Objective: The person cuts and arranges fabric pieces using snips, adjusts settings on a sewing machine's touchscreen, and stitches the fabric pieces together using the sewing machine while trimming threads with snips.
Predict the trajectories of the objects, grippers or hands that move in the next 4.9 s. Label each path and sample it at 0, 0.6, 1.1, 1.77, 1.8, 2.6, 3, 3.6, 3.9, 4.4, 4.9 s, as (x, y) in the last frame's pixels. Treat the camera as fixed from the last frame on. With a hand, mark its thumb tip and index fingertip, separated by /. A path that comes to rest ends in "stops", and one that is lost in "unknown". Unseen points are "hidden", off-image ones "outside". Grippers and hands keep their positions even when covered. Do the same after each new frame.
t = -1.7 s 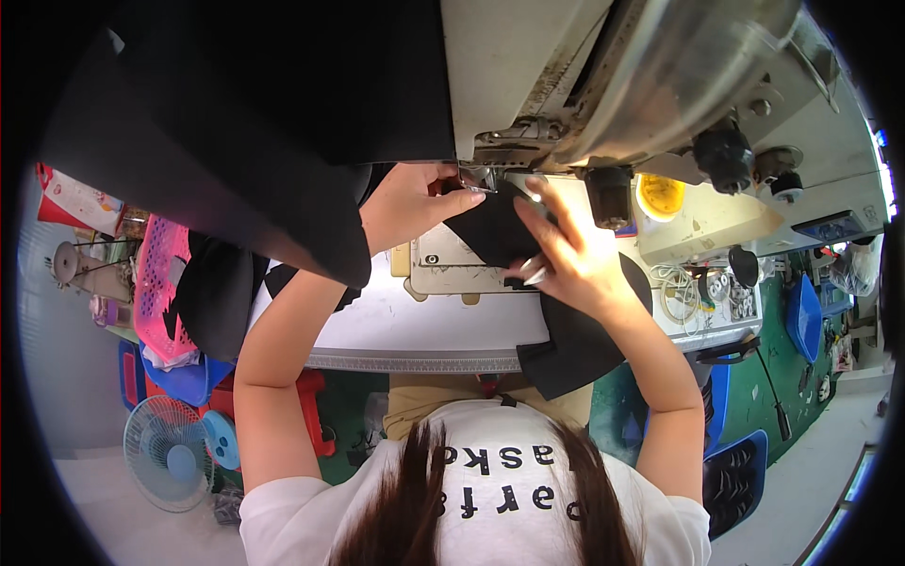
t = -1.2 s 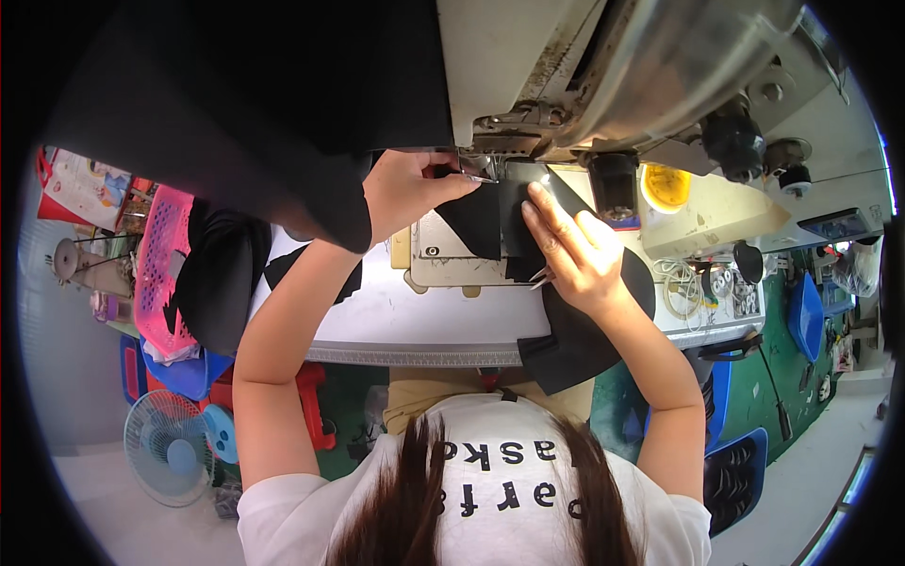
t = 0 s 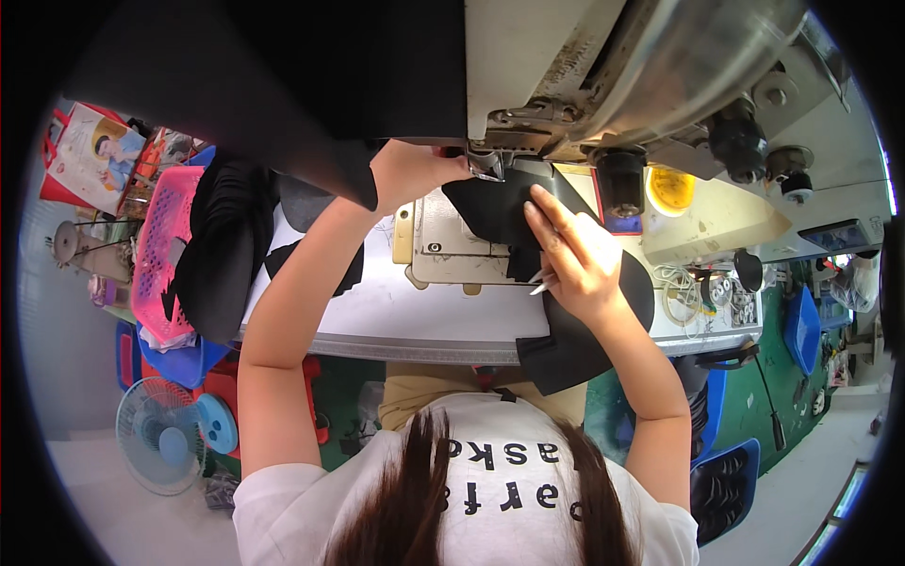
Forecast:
metal thread snips: (540, 284) (562, 291) (570, 248) (588, 283) (583, 280) hidden hidden (558, 298) (596, 287) (684, 257) (588, 207)
curved black fabric panel: (520, 209) (516, 198) (520, 182) (539, 183) (543, 184) hidden (251, 101) stops
curved black fabric panel: hidden hidden hidden hidden hidden hidden hidden (601, 328) (710, 395) (595, 277) (546, 227)
left hand: (465, 172)/(467, 148) (476, 224)/(484, 221) (478, 200)/(486, 188) (439, 120)/(451, 101) (441, 113)/(458, 98) unknown
right hand: (551, 244)/(532, 205) (555, 258)/(539, 229) (559, 232)/(543, 196) (578, 273)/(579, 260) (568, 277)/(571, 265) (559, 263)/(568, 248) (540, 236)/(542, 225) (556, 289)/(566, 278) (705, 374)/(737, 367) (649, 236)/(646, 226) (561, 194)/(558, 180)

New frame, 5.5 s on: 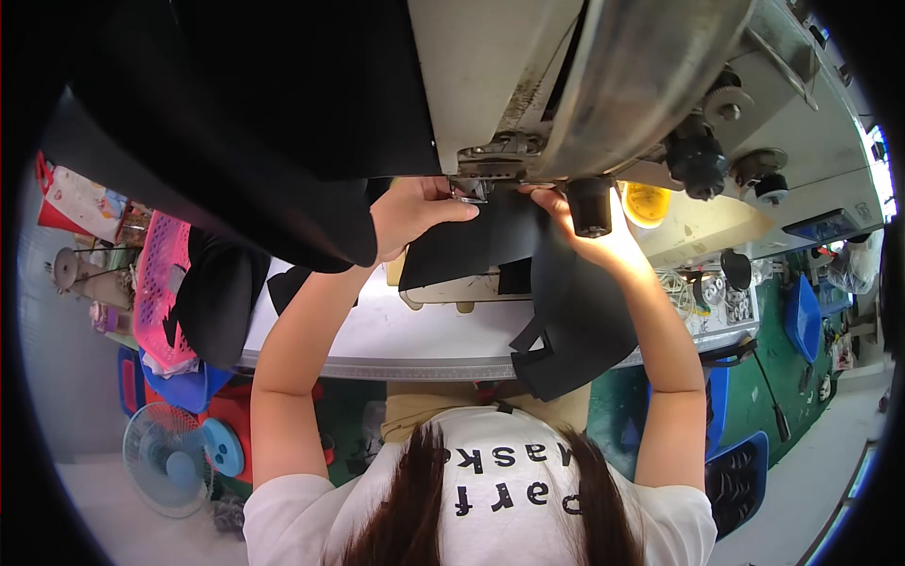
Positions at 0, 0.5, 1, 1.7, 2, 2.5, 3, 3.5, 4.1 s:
metal thread snips: hidden hidden hidden (527, 300) (528, 296) (544, 226) (506, 309) (532, 241) (526, 287)
curved black fabric panel: (534, 233) (532, 232) (532, 230) (534, 212) (532, 210) (510, 194) (549, 215) (520, 234) (515, 228)
small black fabric piece: (445, 252) (446, 251) (447, 243) (456, 210) (457, 207) (449, 206) (442, 206) (433, 224) (463, 235)
left hand: (475, 213)/(476, 202) (470, 208)/(476, 197) (469, 205)/(473, 192) (465, 254)/(469, 246) (467, 252)/(470, 242) (467, 214)/(470, 198) (425, 237)/(447, 208) (396, 233)/(411, 227) (470, 198)/(460, 189)
right hand: (540, 198)/(532, 195) (542, 200)/(550, 209) (543, 197)/(537, 189) (526, 263)/(515, 239) (530, 269)/(514, 239) (552, 208)/(524, 188) (521, 296)/(498, 270) (544, 231)/(517, 203) (528, 263)/(511, 222)

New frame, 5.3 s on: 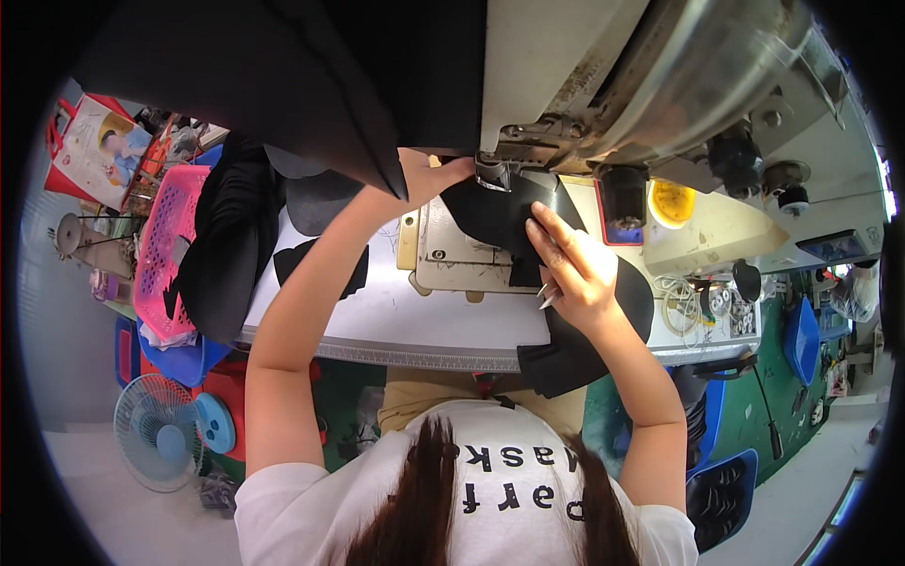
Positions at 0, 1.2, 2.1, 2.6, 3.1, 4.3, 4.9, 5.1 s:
metal thread snips: (546, 296) (575, 223) (556, 276) (571, 258) (564, 272) (670, 244) (604, 224) (592, 203)
curved black fabric panel: (526, 212) (521, 185) (238, 139) (214, 51) (250, 119) stops
curved black fabric panel: hidden hidden (584, 332) (584, 332) (584, 332) (588, 262) (552, 249) (547, 233)
small black fabric piece: hidden hidden (318, 275) (318, 275) (318, 275) (318, 275) (305, 268) (346, 237)
left hand: (474, 183)/(459, 176) (477, 192)/(484, 187) (201, 71)/(218, 46) unknown
right hand: (548, 264)/(531, 221) (573, 223)/(542, 181) (559, 263)/(558, 249) (574, 258)/(575, 249) (563, 270)/(564, 263) (629, 224)/(624, 211) (572, 217)/(566, 194) (575, 210)/(563, 188)

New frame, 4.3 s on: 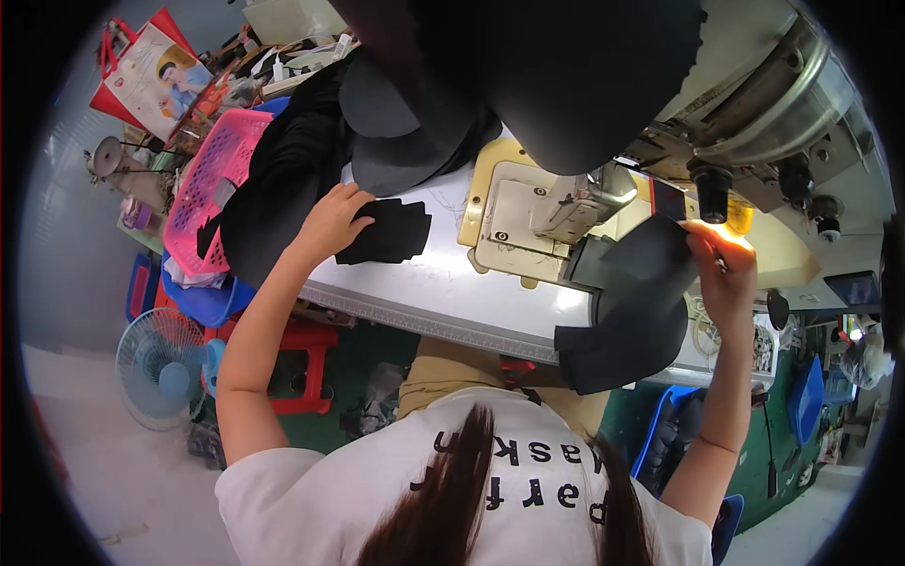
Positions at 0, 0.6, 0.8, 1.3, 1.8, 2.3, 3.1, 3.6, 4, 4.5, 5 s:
metal thread snips: (721, 263) (666, 235) (655, 216) hidden hidden hidden (603, 286) (617, 248) (621, 293) (570, 282) (608, 269)
curved black fabric panel: (643, 269) (613, 251) (608, 237) (604, 233) (603, 232) (603, 228) (614, 204) (597, 189) (616, 224) (630, 220) (600, 234)
small black fabric piece: (385, 231) (374, 220) (432, 195) (542, 220) (545, 215) (543, 214) (570, 177) (570, 155) (561, 177) (550, 202) (568, 228)
left hand: (369, 221)/(370, 200) (346, 208)/(350, 194) (414, 179)/(419, 158) (573, 198)/(570, 194) (573, 193)/(576, 186) (567, 194)/(565, 187) (551, 218)/(567, 214) (559, 200)/(573, 192) (544, 183)/(563, 173) (499, 210)/(535, 193) (510, 225)/(530, 219)
right hand: (689, 239)/(686, 227) (638, 223)/(637, 201) (639, 219)/(632, 197) (634, 214)/(634, 207) (635, 213)/(638, 212) (633, 202)/(631, 192) (606, 255)/(606, 225) (614, 228)/(609, 192) (614, 262)/(600, 237) (587, 273)/(579, 231) (628, 259)/(617, 235)

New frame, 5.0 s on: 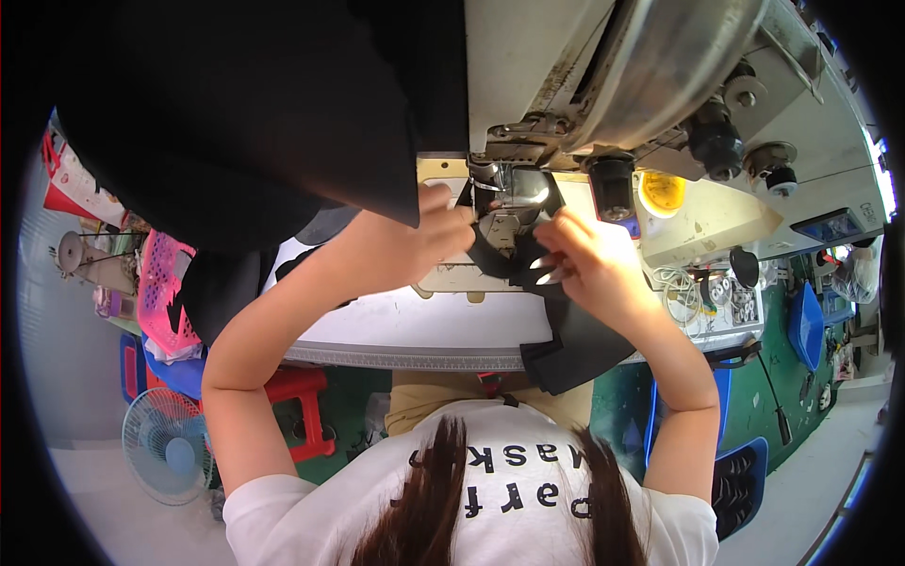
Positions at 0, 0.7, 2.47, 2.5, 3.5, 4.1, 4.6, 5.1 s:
metal thread snips: (546, 270) (535, 276) (564, 296) (567, 295) (647, 263) (559, 266) (557, 263) (581, 275)
curved black fabric panel: (534, 233) (529, 222) (518, 206) (517, 206) (552, 191) (215, 120) (251, 44) (293, 112)
small black fabric piece: (481, 248) (476, 230) (456, 175) (456, 175) hidden hidden hidden hidden
left hand: (437, 249)/(454, 239) (491, 202)/(488, 177) (486, 237)/(489, 224) (483, 236)/(490, 229) (435, 160)/(432, 145) (162, 62)/(182, 40) unknown
right hand: (567, 254)/(546, 234) (546, 251)/(529, 208) (554, 253)/(541, 235) (554, 253)/(541, 236) (622, 235)/(623, 231) (559, 260)/(562, 247) (563, 259)/(565, 251) (585, 274)/(584, 264)

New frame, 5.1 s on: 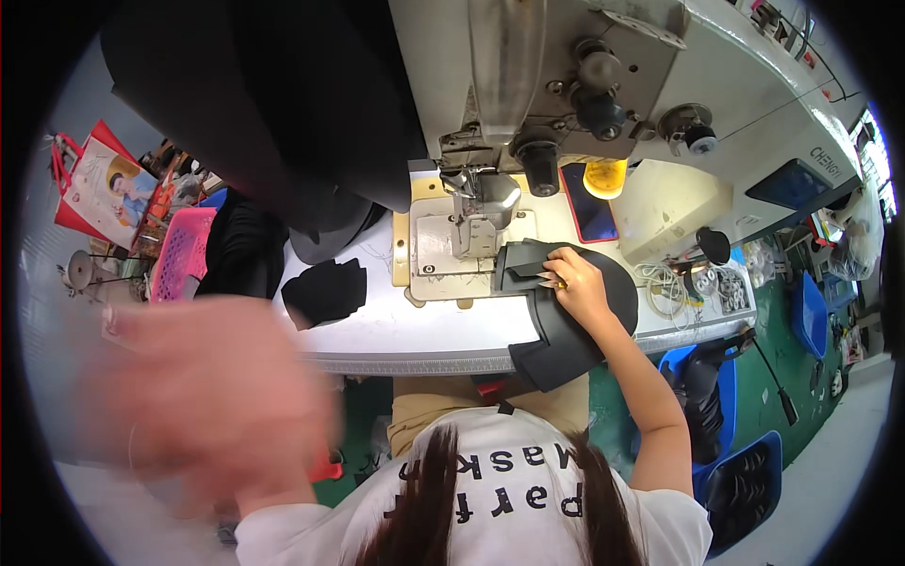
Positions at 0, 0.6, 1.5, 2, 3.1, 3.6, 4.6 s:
metal thread snips: (549, 279) (552, 260) (558, 217) (532, 203) hidden (489, 283) (510, 225)
curved black fabric panel: (568, 328) (682, 372) (503, 254) (498, 239) (502, 235) (477, 218) (472, 204)
small black fabric piece: (325, 290) (325, 290) (303, 313) (418, 278) (422, 254) (440, 240) hidden
left hand: (298, 429)/(197, 309) (547, 325)/(551, 294) (279, 305)/(271, 296) (433, 242)/(429, 240) (440, 214)/(441, 202) (444, 263)/(430, 236) (426, 226)/(436, 208)
right hand: (553, 277)/(550, 268) (725, 347)/(731, 322) (526, 215)/(519, 201) (515, 212)/(513, 198) (527, 193)/(517, 185) (485, 257)/(476, 221) (522, 209)/(490, 186)

